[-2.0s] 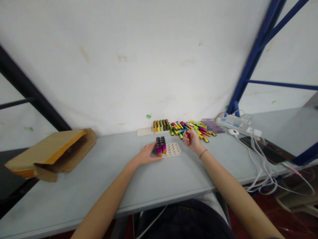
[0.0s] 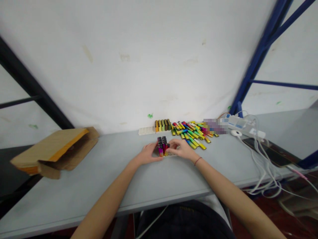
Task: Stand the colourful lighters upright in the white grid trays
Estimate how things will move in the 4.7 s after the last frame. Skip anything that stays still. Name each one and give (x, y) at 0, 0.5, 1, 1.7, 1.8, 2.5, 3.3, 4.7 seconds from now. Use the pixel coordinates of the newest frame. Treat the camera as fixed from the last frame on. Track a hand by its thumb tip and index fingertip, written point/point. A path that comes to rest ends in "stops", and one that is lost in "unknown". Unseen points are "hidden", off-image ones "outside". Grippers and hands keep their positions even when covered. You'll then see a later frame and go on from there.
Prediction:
yellow lighter with silver top: hidden hidden hidden (198, 132) (194, 130) (188, 137) (190, 137) (169, 141)
right hand: (167, 151)/(168, 148) (167, 149)/(171, 151) (179, 137)/(182, 143) (197, 131)/(198, 132) (195, 130)/(195, 129) (188, 130)/(187, 140) (189, 131)/(189, 139) (170, 143)/(169, 143)

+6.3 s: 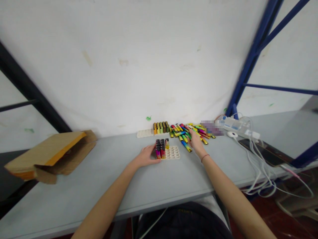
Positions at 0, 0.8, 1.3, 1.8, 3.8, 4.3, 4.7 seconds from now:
green and yellow lighter: (189, 133) (182, 137) (177, 139) (169, 144) (166, 143) stops
blue and yellow lighter: (186, 146) (186, 146) hidden hidden (185, 138) (184, 140) (182, 140)

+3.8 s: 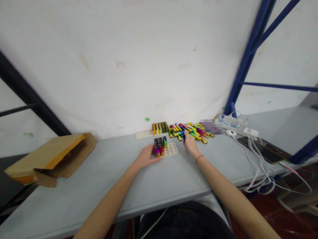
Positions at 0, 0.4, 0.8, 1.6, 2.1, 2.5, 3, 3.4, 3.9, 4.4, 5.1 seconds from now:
blue and yellow lighter: (184, 138) (183, 140) (181, 139) (177, 139) (171, 142) (167, 143) (166, 144) stops

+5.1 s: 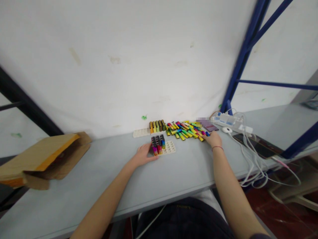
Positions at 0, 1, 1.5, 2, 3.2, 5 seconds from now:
blue and yellow lighter: (208, 134) (189, 133) (187, 134) hidden (164, 146) (164, 146)
right hand: (202, 136)/(209, 135) (191, 124)/(188, 135) (188, 127)/(186, 135) unknown

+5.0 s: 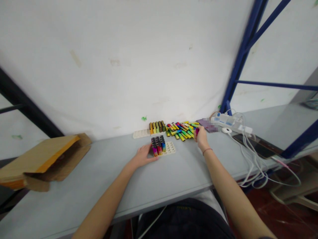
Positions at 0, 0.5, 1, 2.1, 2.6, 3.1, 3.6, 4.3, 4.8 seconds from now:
red and yellow lighter: hidden hidden hidden (201, 135) (201, 135) (202, 135) (193, 131) (185, 136) (183, 136)

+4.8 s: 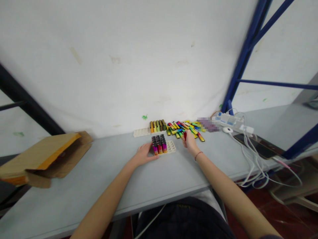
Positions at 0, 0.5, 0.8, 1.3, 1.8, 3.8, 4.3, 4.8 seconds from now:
red and yellow lighter: (184, 135) (183, 136) (182, 136) (172, 137) (168, 139) stops
red and yellow lighter: (201, 137) (201, 137) (201, 137) (201, 137) (201, 137) (187, 136) hidden hidden

